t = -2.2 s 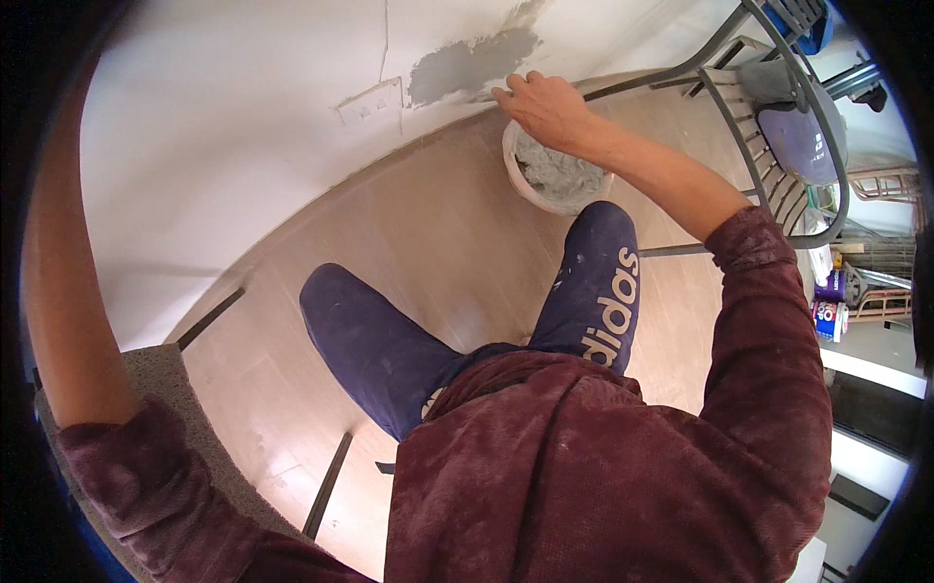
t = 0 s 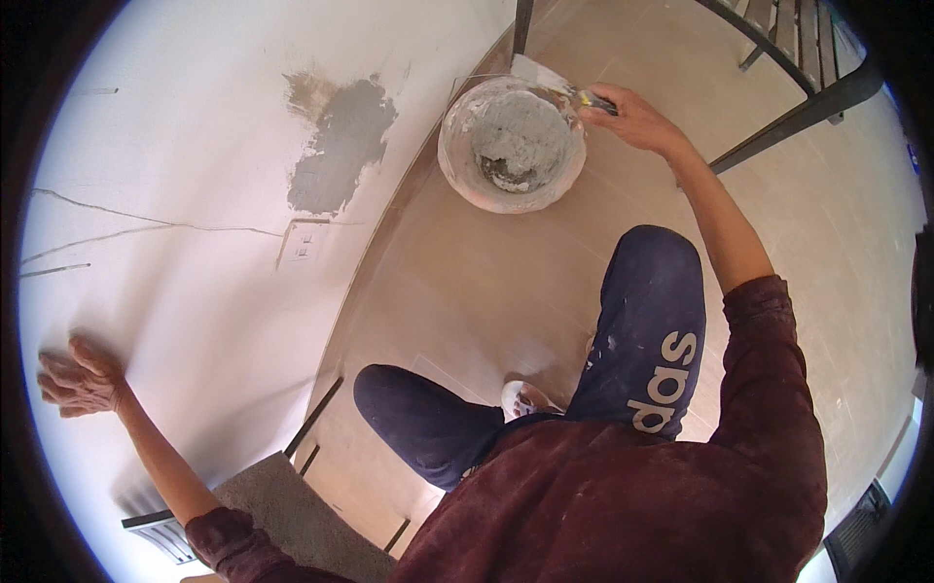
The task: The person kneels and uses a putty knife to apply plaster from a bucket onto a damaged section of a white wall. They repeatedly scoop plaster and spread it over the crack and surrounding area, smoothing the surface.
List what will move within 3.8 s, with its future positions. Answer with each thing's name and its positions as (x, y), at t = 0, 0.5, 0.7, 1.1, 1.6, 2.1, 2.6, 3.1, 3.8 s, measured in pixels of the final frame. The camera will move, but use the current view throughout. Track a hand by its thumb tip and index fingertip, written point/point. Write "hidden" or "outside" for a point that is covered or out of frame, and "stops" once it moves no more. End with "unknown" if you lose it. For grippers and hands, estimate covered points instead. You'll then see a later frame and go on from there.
putty knife with black and yellow handle: (556, 82) (532, 76) (520, 69) (506, 70) (497, 136) (418, 231) hidden hidden (889, 406)
white plaster bucket: (512, 144) (512, 144) (512, 144) (512, 144) (507, 148) (508, 288) hidden hidden outside
right hand: (580, 112)/(584, 107) (556, 91)/(562, 103) (547, 93)/(543, 87) (521, 92)/(520, 84) (522, 146)/(521, 134) (456, 313)/(485, 285) unknown

